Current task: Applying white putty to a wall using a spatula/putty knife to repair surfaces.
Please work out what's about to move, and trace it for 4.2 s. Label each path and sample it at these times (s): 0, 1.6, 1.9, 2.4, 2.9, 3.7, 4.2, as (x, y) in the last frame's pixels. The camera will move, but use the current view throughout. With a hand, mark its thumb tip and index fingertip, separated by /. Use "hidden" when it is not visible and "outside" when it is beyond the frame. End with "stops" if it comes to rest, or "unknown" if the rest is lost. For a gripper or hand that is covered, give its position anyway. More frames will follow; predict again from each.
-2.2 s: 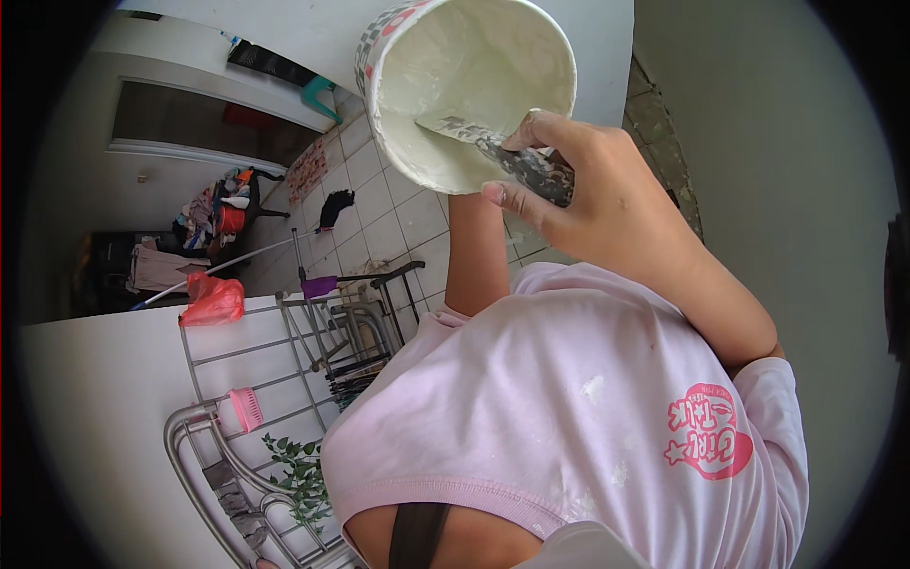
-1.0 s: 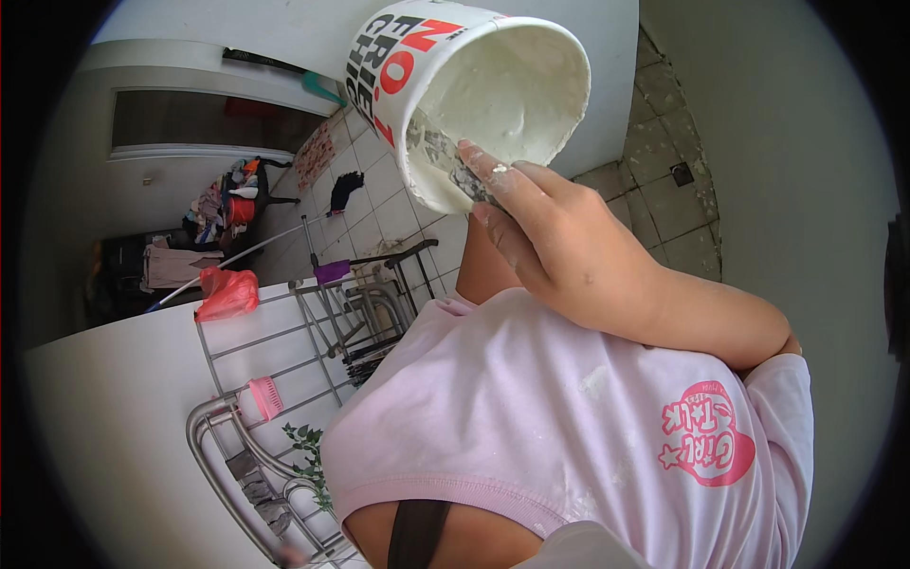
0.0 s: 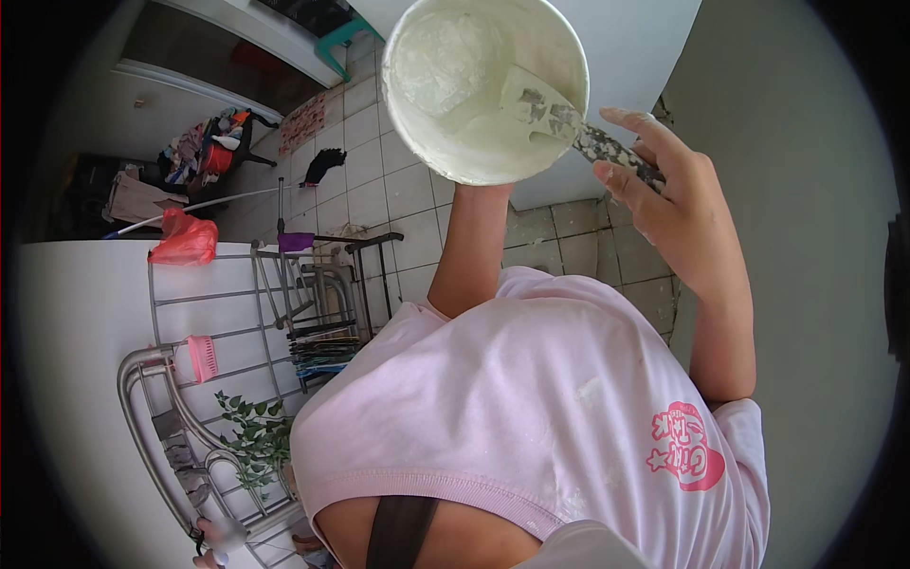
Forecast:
white paper putty bucket: (485, 85) (435, 2) (404, 10) (392, 24) (403, 32) (384, 20) (404, 36)
putty knife: (576, 131) outside hidden hidden hidden outside (511, 98)
left hand: (421, 90)/(463, 42) (347, 53)/(402, 3) (324, 55)/(385, 4) (315, 82)/(375, 22) (326, 97)/(383, 37) (295, 113)/(328, 43) (297, 119)/(309, 63)
right hand: (605, 166)/(597, 128) outside unknown

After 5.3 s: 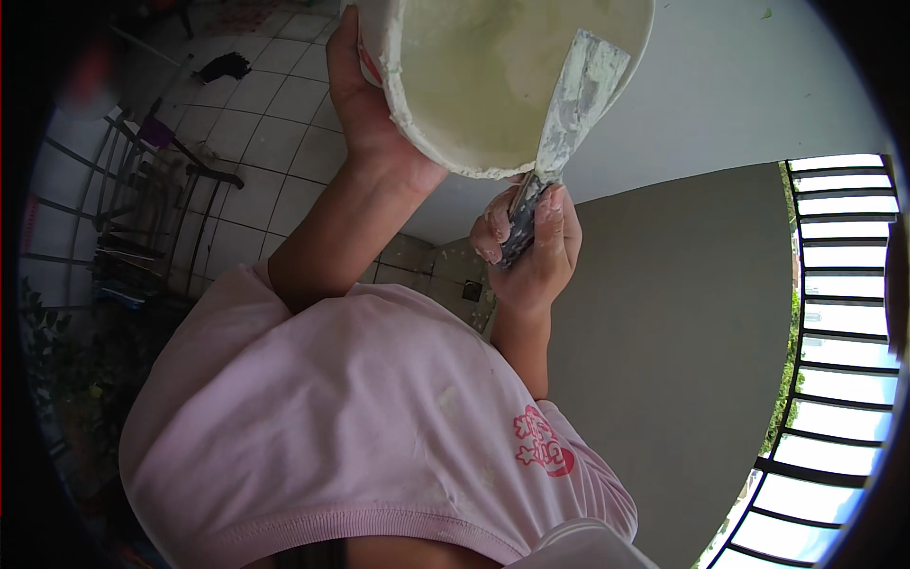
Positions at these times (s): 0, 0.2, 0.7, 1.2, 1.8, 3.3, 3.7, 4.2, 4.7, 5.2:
white paper putty bucket: hidden hidden hidden (479, 75) (490, 105) (533, 100) (509, 80) (521, 96) (498, 74) (438, 67)
putty knife: (557, 149) (511, 180) (483, 220) (576, 234) (489, 219) (518, 198) (581, 234) (602, 214) (547, 247) (845, 123)
right hand: (560, 192)/(505, 175) (513, 220)/(459, 212) (494, 256)/(449, 251) (577, 271)/(538, 232) (492, 235)/(470, 234) (452, 226)/(529, 201) (527, 252)/(600, 235) (628, 255)/(628, 214) (587, 262)/(546, 228) (829, 125)/(838, 115)

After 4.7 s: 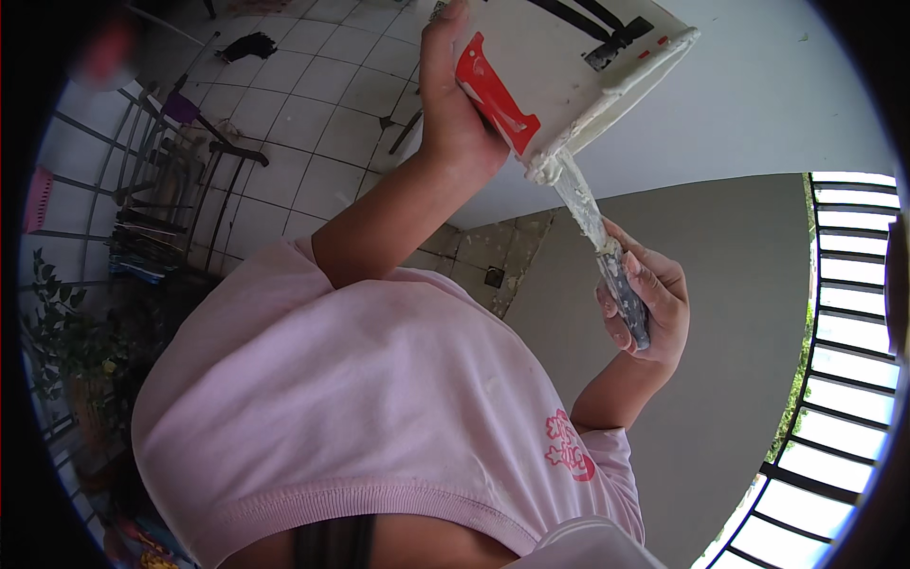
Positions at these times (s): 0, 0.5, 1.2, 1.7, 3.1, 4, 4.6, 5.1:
white paper putty bucket: (563, 68) (505, 55) (485, 49) hidden (504, 59) (490, 50) (548, 44) (582, 62)
putty knife: (597, 239) hidden hidden hidden hidden (769, 155) (597, 169) (545, 225)
left hand: (449, 5)/outside (372, 23)/outside (338, 25)/outside unknown
right hand: (635, 256)/(595, 220) (856, 152)/(864, 142) unknown

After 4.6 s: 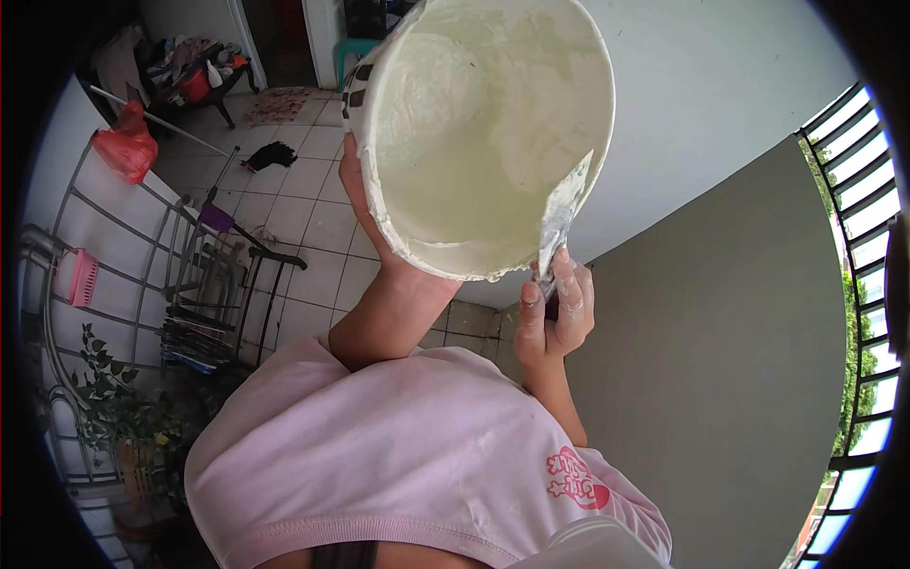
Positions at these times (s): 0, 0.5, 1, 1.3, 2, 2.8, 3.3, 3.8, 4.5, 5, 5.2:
white paper putty bucket: (483, 135) (513, 141) (552, 166) (525, 166) (459, 122) (416, 134) (390, 143) (374, 154) (372, 142) (381, 140) (400, 142)
putty knife: (557, 228) (537, 288) (670, 271) (605, 294) (710, 188) hidden hidden hidden hidden hidden hidden
left hand: (348, 147)/(418, 98) (390, 108)/(456, 68) (440, 81)/(495, 66) (423, 97)/(487, 74) (350, 120)/(405, 84) unknown
right hand: (522, 282)/(557, 247) (519, 312)/(543, 290) (696, 317)/(694, 270) (628, 319)/(608, 277) (733, 243)/(718, 174) unknown

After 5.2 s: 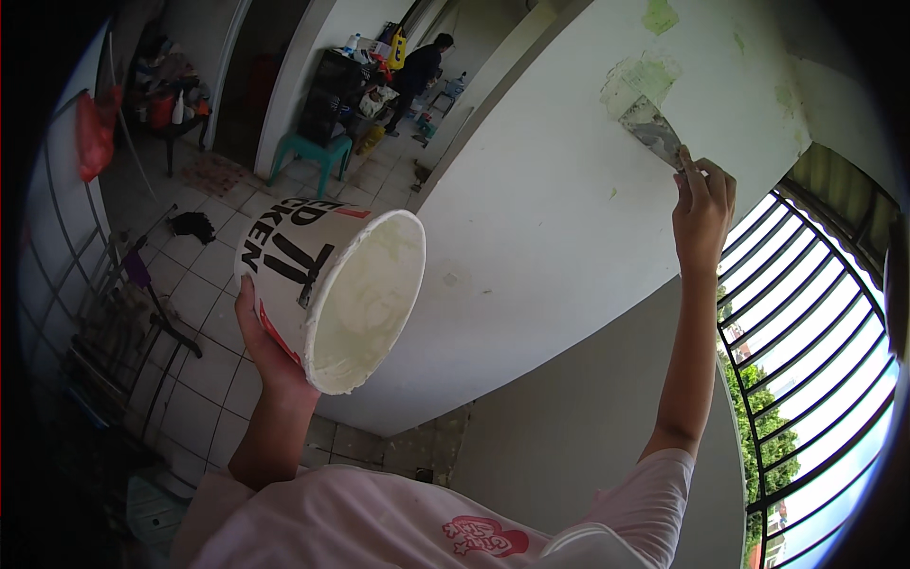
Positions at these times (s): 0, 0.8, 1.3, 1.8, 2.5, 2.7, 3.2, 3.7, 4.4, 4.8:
white paper putty bucket: (334, 290) (350, 284) (349, 298) (352, 302) (327, 277) (326, 280) (303, 276) (287, 271) (300, 277) (317, 278)
putty knife: (660, 139) (677, 92) (689, 112) (696, 118) (681, 103) (680, 121) (665, 119) (682, 135) (656, 101) (661, 118)
left hand: (242, 277)/(287, 241) (258, 272)/(304, 238) (253, 283)/(303, 246) (255, 283)/(312, 249) (246, 271)/(289, 238) (240, 268)/(292, 236) (225, 273)/(275, 239) (212, 268)/(258, 234) (231, 259)/(281, 228) (250, 259)/(296, 232)
right hand: (681, 176)/(680, 150) (696, 130)/(697, 106) (707, 146)/(710, 124) (711, 154)/(713, 132) (699, 143)/(702, 118) (696, 156)/(698, 132) (680, 152)/(683, 125) (689, 161)/(694, 133) (685, 149)/(678, 114) (683, 156)/(680, 122)

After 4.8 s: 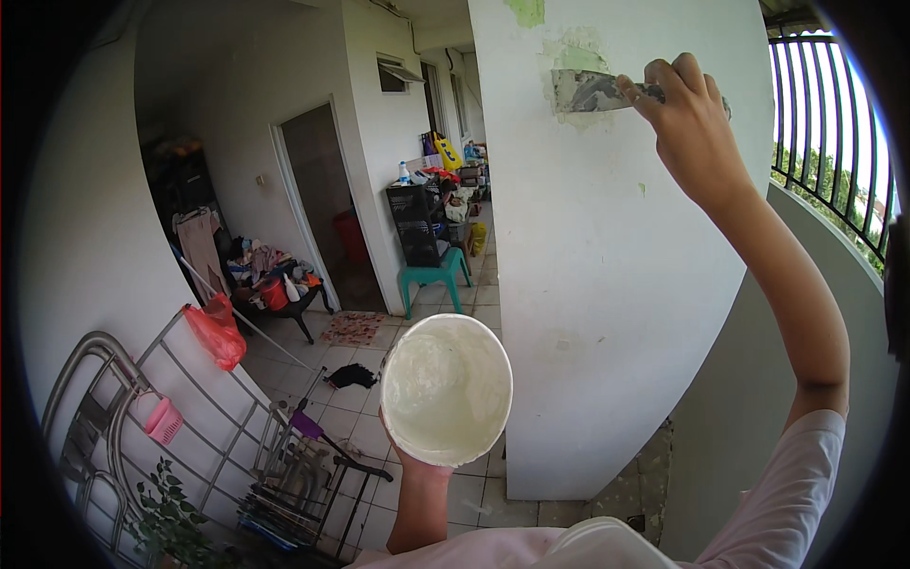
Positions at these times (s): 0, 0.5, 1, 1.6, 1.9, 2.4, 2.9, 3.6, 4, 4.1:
white paper putty bucket: (446, 390) (434, 395) (423, 402) (462, 405) (449, 413) (431, 420) (444, 409) (465, 389) (479, 406) (481, 401)
putty knife: (619, 92) (629, 111) (620, 86) (642, 102) (640, 48) (623, 79) (644, 80) (602, 391) (540, 453) (540, 458)
left hand: (386, 394)/(416, 362) (381, 397)/(412, 363) (370, 407)/(395, 375) (405, 409)/(434, 376) (388, 424)/(418, 391) (366, 438)/(395, 397) unknown
right hand: (664, 107)/(634, 80) (665, 129)/(643, 96) (661, 98)/(636, 79) (679, 107)/(656, 84) (671, 88)/(652, 62) (661, 103)/(642, 78) (662, 92)/(648, 71) (600, 417)/(614, 346) (545, 475)/(551, 434) (547, 481)/(552, 441)

